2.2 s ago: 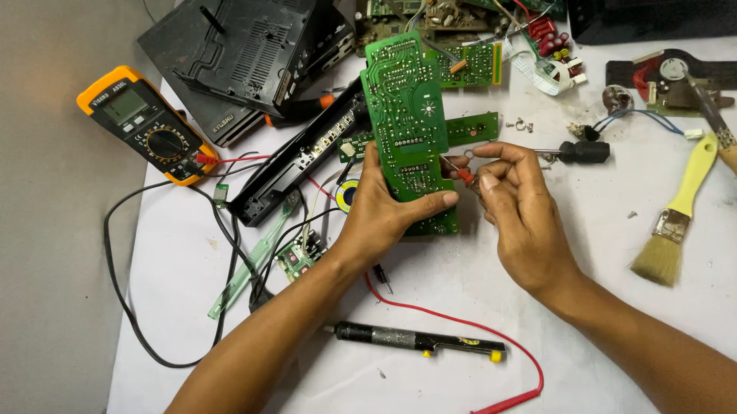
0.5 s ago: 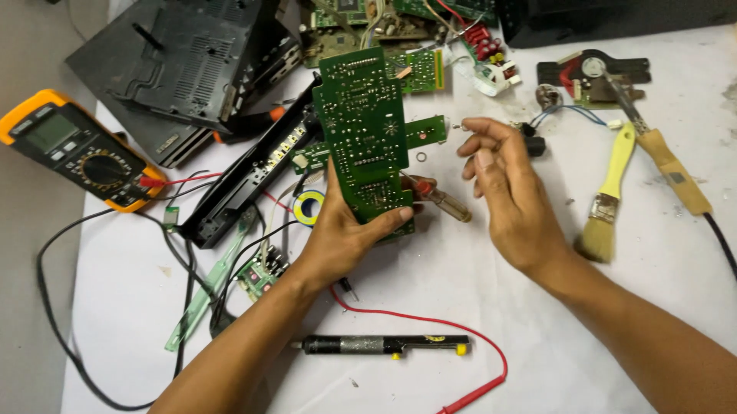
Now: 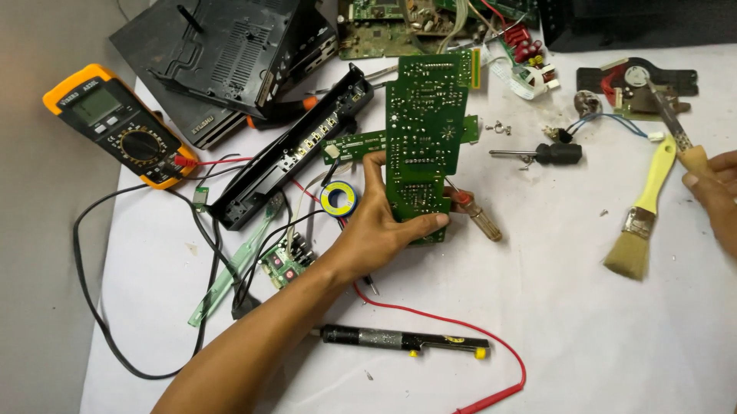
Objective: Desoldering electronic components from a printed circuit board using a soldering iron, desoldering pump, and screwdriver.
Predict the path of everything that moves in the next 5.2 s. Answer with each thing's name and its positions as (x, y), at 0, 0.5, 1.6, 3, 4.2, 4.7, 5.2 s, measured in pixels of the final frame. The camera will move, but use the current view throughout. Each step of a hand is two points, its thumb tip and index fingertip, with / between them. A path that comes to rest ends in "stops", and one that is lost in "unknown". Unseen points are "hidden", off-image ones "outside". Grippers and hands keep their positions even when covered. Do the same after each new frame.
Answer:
large green circuit board: (424, 144) (441, 156) stops
soldering iron with yellow handle: (652, 173) (624, 184) (556, 204) (566, 207) (559, 206) stops
small screwdriver with red and clear handle: (474, 212) (479, 226) stops
left hand: (444, 218)/(405, 170) (454, 230)/(419, 190) (456, 228)/(426, 191) stops

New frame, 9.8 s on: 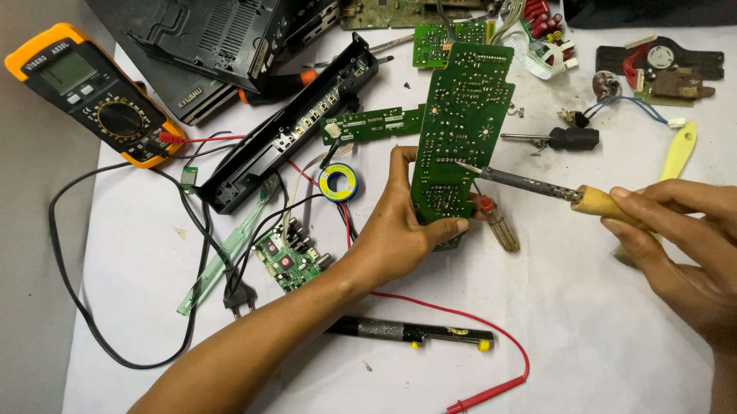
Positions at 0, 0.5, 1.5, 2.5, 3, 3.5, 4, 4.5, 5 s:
large green circuit board: (459, 144) (457, 142) (462, 146) (470, 147) (469, 149) (475, 153) stops
soldering iron with yellow handle: (580, 199) (572, 205) (579, 209) (584, 213) (581, 210) (586, 211) stops
small screwdriver with red and clear handle: (494, 217) (492, 215) (494, 218) (497, 220) (499, 224) (503, 233) (502, 235) stops
left hand: (467, 218)/(436, 169) (465, 219)/(434, 169) (467, 220)/(436, 168) (469, 224)/(445, 171) (470, 226)/(443, 168) (474, 233)/(451, 175) (474, 234)/(451, 179) stops
right hand: (616, 217)/(627, 189) (607, 227)/(614, 195) (619, 231)/(619, 202) (630, 234)/(614, 201) (627, 225)/(610, 198) (630, 231)/(616, 197) (630, 234)/(608, 201) (628, 245)/(618, 203) (632, 239)/(624, 201)

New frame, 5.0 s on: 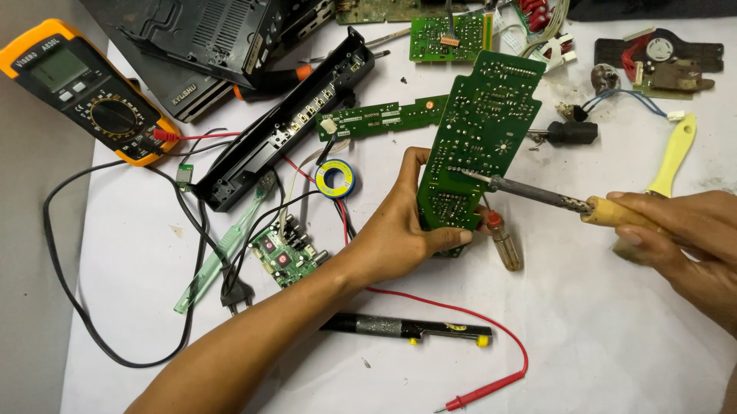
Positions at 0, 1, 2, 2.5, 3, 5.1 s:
large green circuit board: (477, 152) (475, 151) (471, 147) (471, 149) (461, 149) (475, 155)
soldering iron with yellow handle: (590, 209) (590, 209) (585, 208) (585, 208) hidden (675, 172)

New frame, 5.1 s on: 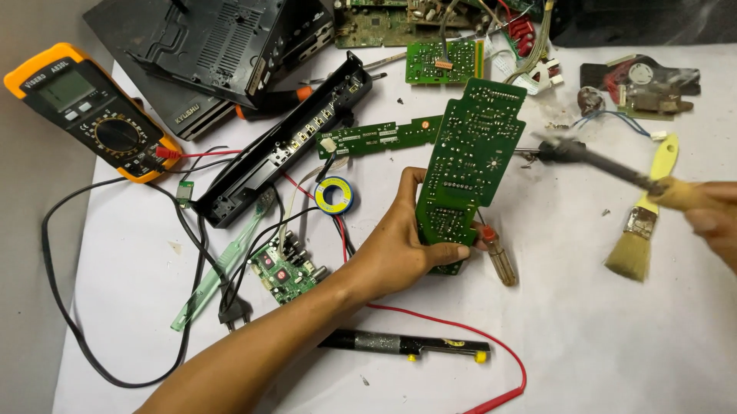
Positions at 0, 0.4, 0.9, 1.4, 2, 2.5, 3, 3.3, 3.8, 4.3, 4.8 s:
soldering iron with yellow handle: (659, 189) (587, 223) (577, 220) (578, 221) (582, 221) (581, 222) (582, 220) (589, 221) (598, 225) (585, 218) (593, 215)
right hand: (685, 206)/(666, 194) (623, 249)/(621, 216) (614, 244)/(614, 212) (613, 246)/(611, 213) (617, 246)/(615, 213) (616, 244)/(616, 211) (620, 236)/(614, 212) (625, 243)/(624, 212) (636, 256)/(638, 213) (618, 254)/(620, 206) (641, 242)/(634, 196)

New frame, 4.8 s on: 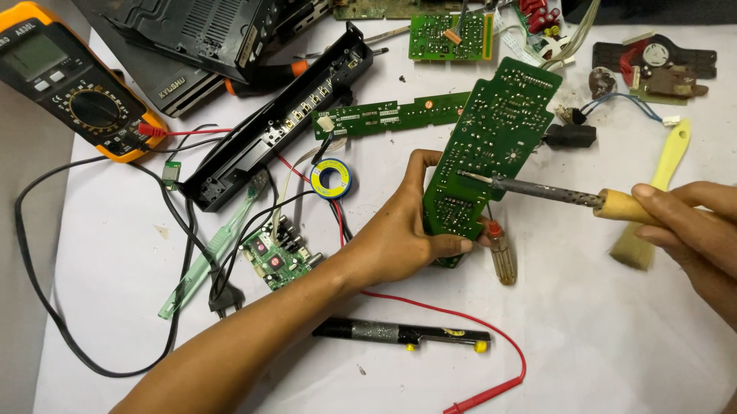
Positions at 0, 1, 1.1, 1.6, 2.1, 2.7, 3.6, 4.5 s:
soldering iron with yellow handle: (602, 204) (595, 205) (594, 205) (603, 209) (613, 211) (621, 213) (609, 216) (617, 221)
small screwdriver with red and clear handle: (499, 246) (492, 260) stops
right hand: (651, 231)/(648, 184) (632, 230)/(630, 192) (633, 227)/(630, 192) (644, 230)/(646, 195) (657, 228)/(660, 199) (669, 232)/(668, 198) (651, 243)/(646, 203) (657, 247)/(656, 205)

